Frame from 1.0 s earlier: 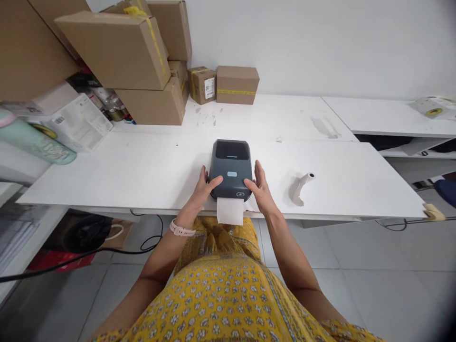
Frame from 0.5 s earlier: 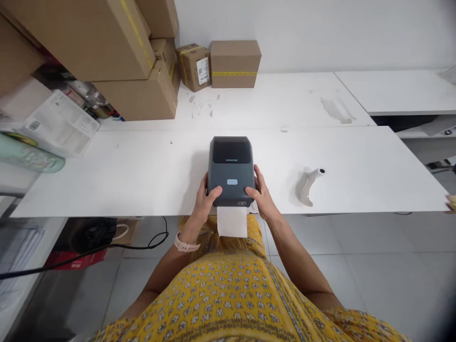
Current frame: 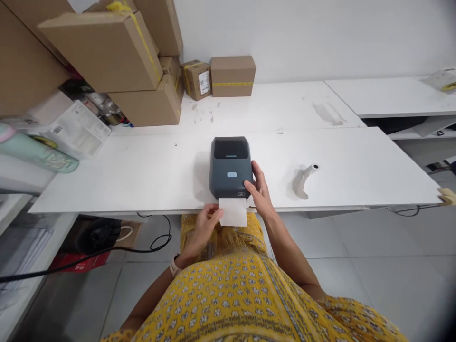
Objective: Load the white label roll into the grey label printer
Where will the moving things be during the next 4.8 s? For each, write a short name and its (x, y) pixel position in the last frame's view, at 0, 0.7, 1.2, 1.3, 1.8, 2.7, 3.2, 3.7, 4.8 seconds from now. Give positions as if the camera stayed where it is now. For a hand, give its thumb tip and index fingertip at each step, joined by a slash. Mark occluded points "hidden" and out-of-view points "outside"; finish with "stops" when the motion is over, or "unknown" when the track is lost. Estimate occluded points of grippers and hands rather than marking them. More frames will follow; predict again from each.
grey label printer with hinged lid: (231, 167) (231, 167) (231, 167) (231, 167) (230, 155) (231, 142) stops
large white label roll: (229, 165) (229, 165) (229, 165) (229, 165) (229, 165) (229, 161) (230, 159) (277, 155) (274, 160)
thin white label roll: (309, 172) (309, 172) (309, 172) (309, 172) (309, 172) (309, 172) (309, 172) (309, 172) (230, 165)
left hand: (221, 205)/(220, 202) (206, 193)/(208, 198) (210, 177)/(209, 165) (209, 177)/(209, 165) (198, 144)/(202, 136) (215, 168)/(213, 158) stops
right hand: (246, 180)/(254, 160) (230, 181)/(226, 179) (257, 183)/(252, 167) (254, 184)/(251, 166) (259, 125)/(253, 103) (226, 159)/(222, 148) (236, 170)/(220, 146) (278, 161)/(269, 146) (231, 169)/(224, 161)

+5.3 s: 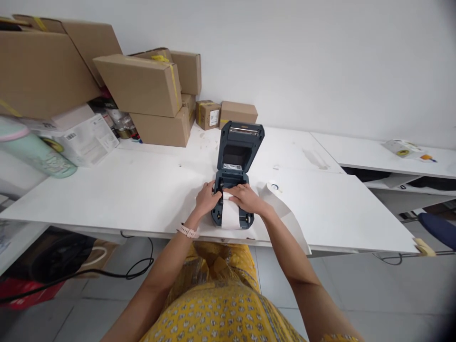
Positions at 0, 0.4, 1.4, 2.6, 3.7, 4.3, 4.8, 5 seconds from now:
grey label printer with hinged lid: (235, 173) (235, 173) (235, 173) (235, 173) (236, 172) (235, 194) stops
left hand: (218, 192)/(217, 181) (218, 191)/(217, 181) (222, 189)/(217, 180) (234, 215)/(237, 201) (235, 233)/(242, 227) (221, 209)/(210, 190) (227, 205)/(220, 193) (224, 209)/(216, 195)
right hand: (230, 197)/(223, 190) (232, 196)/(225, 193) (230, 210)/(226, 200) (238, 216)/(234, 203) (282, 121)/(266, 116) (249, 208)/(255, 191) (246, 208)/(255, 191) (261, 210)/(269, 191)

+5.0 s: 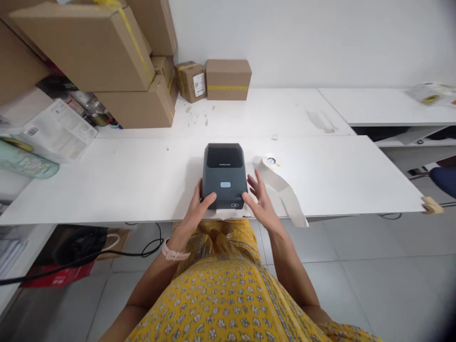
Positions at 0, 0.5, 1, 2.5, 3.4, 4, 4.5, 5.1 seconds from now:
grey label printer with hinged lid: (224, 176) (224, 176) (224, 176) (224, 156) (224, 150) stops
thin white label roll: (224, 179) (224, 179) (224, 179) (224, 179) (224, 177) (233, 169) (320, 177) (284, 175)
left hand: (213, 195)/(205, 180) (229, 211)/(232, 215) unknown
right hand: (252, 191)/(262, 168) (245, 183)/(246, 165) (231, 187)/(233, 161) (240, 111)/(249, 82) (223, 179)/(217, 175) (240, 175)/(226, 163) (322, 182)/(324, 171) (293, 169)/(289, 153)

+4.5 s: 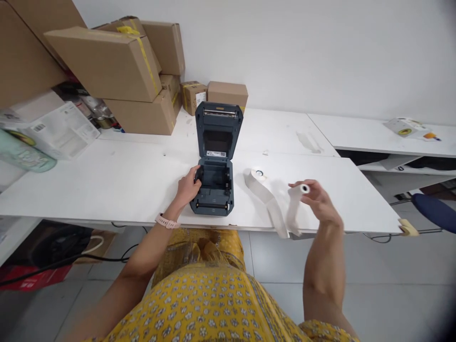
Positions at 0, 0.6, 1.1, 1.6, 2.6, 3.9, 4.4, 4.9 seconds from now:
large white label roll: (256, 179) (256, 179) (249, 178) (237, 178) (211, 179) stops
thin white label roll: (299, 192) (270, 188) stops
left hand: (197, 181)/(199, 167) (197, 182)/(200, 166) (198, 180)/(195, 167) (198, 180)/(196, 168) (197, 180)/(196, 169) (199, 179)/(198, 172) (206, 197)/(196, 180) (207, 197)/(196, 180)
right hand: (300, 197)/(303, 187) (277, 182)/(275, 168) (254, 183)/(249, 168) unknown

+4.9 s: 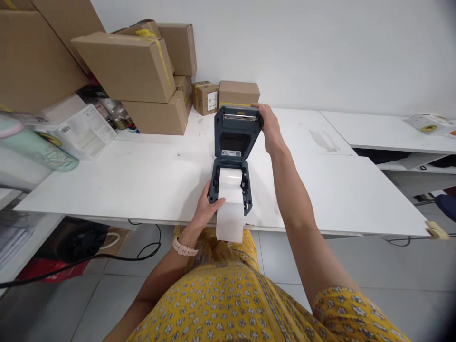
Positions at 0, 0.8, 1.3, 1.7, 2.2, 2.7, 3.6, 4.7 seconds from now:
grey label printer with hinged lid: (232, 160) (232, 182) (232, 182) (231, 183) (231, 183) (231, 183) (232, 180) (234, 159)
left hand: (226, 196)/(212, 179) (215, 194)/(207, 185) (218, 197)/(215, 188) (229, 230)/(230, 230) (224, 224)/(223, 233) (208, 194)/(211, 181) (202, 185)/(210, 173) (219, 169)/(215, 166)
right hand: (261, 103)/(249, 107) (243, 198)/(255, 179) (242, 200)/(255, 182) (244, 201)/(255, 184) (235, 201)/(232, 192) (257, 199)/(251, 182) (261, 192)/(257, 172) (230, 166)/(229, 154)

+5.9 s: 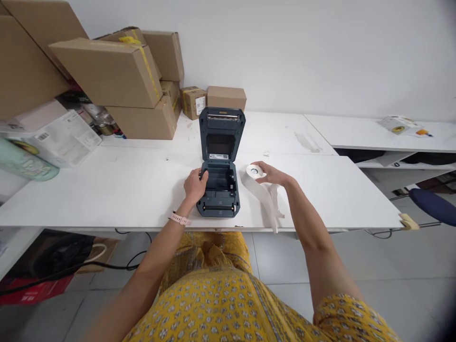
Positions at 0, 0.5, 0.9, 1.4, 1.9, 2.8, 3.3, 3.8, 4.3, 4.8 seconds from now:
grey label printer with hinged lid: (220, 162) (220, 162) (220, 162) (220, 162) (220, 162) (220, 162) (220, 162) (220, 179) (221, 185) (220, 186)
thin white label roll: (274, 189) (275, 183) (217, 182) (218, 188) (218, 188) (217, 188) (218, 188) (218, 188) hidden hidden
left hand: (206, 172)/(204, 170) (206, 172)/(204, 170) (206, 173)/(204, 172) (207, 173)/(204, 172) (209, 173)/(204, 172) (217, 196)/(201, 177) (217, 209)/(197, 188) (216, 213)/(198, 192) (209, 206)/(199, 191) (210, 200)/(203, 191)
right hand: (258, 180)/(253, 165) (274, 185)/(269, 180) (213, 187)/(213, 177) (216, 187)/(211, 184) (213, 196)/(215, 195) (213, 207)/(214, 194) (249, 116)/(245, 108) (242, 169)/(234, 157) (231, 203)/(242, 186) (232, 203)/(242, 186)

